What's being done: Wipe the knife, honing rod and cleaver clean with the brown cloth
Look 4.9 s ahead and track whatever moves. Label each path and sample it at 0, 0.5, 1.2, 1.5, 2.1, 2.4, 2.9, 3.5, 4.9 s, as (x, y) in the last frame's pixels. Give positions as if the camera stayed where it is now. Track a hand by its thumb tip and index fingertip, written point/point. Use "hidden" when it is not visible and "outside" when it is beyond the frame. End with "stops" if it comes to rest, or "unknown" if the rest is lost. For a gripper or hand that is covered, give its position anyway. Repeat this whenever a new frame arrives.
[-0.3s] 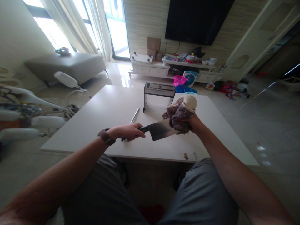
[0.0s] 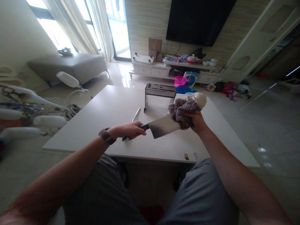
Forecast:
steel cleaver with black handle: (162, 126) (160, 123) (161, 124) (163, 120) (169, 110) (170, 117) (167, 116) (170, 119) (165, 107)
brown fuzzy cloth: (187, 110) (184, 113) (183, 116) (189, 111) (178, 115) (192, 109) (183, 114) (192, 110) (168, 122)
left hand: (148, 135)/(141, 133) (147, 133)/(142, 130) (149, 133)/(143, 132) (152, 131)/(146, 131) (160, 131)/(155, 133) (161, 133)/(156, 133) (160, 133)/(155, 133) (160, 134)/(155, 134) (158, 131)/(154, 132)
right hand: (182, 113)/(184, 105) (178, 117)/(180, 108) (178, 119)/(178, 111) (183, 110)/(185, 105) (175, 113)/(176, 110) (186, 106)/(187, 104) (177, 112)/(178, 108) (187, 106)/(187, 105) (162, 124)/(165, 117)

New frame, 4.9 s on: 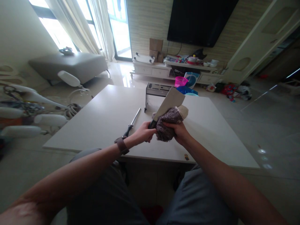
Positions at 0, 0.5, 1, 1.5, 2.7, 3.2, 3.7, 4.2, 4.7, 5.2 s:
steel cleaver with black handle: (165, 108) (166, 108) (165, 107) (167, 108) (171, 117) (166, 106) (172, 107) (171, 114) (169, 106) (170, 104)
brown fuzzy cloth: (169, 122) (169, 123) (169, 123) (172, 121) (194, 108) (200, 107) (172, 120) (190, 112) (172, 120) (174, 119)
left hand: (158, 131)/(155, 132) (157, 132)/(154, 132) (157, 132)/(154, 131) (159, 134)/(155, 134) (157, 122)/(160, 133) (154, 116)/(153, 125) (164, 132)/(162, 126) (165, 135)/(157, 139) (164, 137)/(160, 139) (162, 134)/(158, 137)
right hand: (163, 124)/(165, 117) (162, 124)/(165, 118) (164, 126)/(165, 118) (167, 119)/(168, 115) (189, 106)/(188, 103) (202, 102)/(200, 100) (167, 118)/(169, 115) (184, 108)/(186, 105) (165, 121)/(168, 116) (167, 120)/(171, 115)

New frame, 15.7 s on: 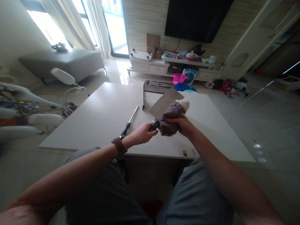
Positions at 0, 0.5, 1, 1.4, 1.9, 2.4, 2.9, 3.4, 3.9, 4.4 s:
steel cleaver with black handle: (165, 105) (167, 103) (165, 104) (167, 109) (161, 102) (150, 94) (149, 93) (147, 94) (149, 96) (154, 99)
brown fuzzy cloth: (173, 117) (170, 118) (177, 113) (181, 112) (196, 108) (172, 124) (172, 128) (168, 127) (171, 125) (173, 125)
left hand: (158, 133)/(156, 134) (160, 136)/(159, 136) (158, 133)/(154, 135) (162, 136)/(157, 137) (158, 129)/(152, 130) (153, 120)/(147, 123) (152, 120)/(146, 123) (150, 119)/(146, 122) (152, 121)/(147, 124) (160, 128)/(158, 126)
right hand: (164, 120)/(166, 114) (161, 121)/(165, 114) (169, 115)/(171, 110) (173, 110)/(174, 107) (195, 105)/(194, 102) (183, 114)/(181, 118) (180, 123)/(185, 120) (172, 127)/(171, 126) (161, 129)/(161, 125) (150, 124)/(147, 121)

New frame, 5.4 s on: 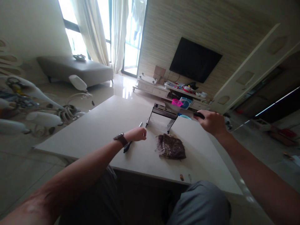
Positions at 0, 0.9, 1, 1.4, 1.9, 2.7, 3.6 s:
steel cleaver with black handle: (184, 112) (181, 104) (181, 105) (183, 99) (178, 101) (182, 102) (176, 107)
right hand: (194, 117)/(196, 114) (194, 104)/(195, 100) (194, 104)/(194, 100) (191, 95)/(195, 92) (191, 101)/(196, 97) (198, 99)/(197, 99) (185, 100)/(187, 97)

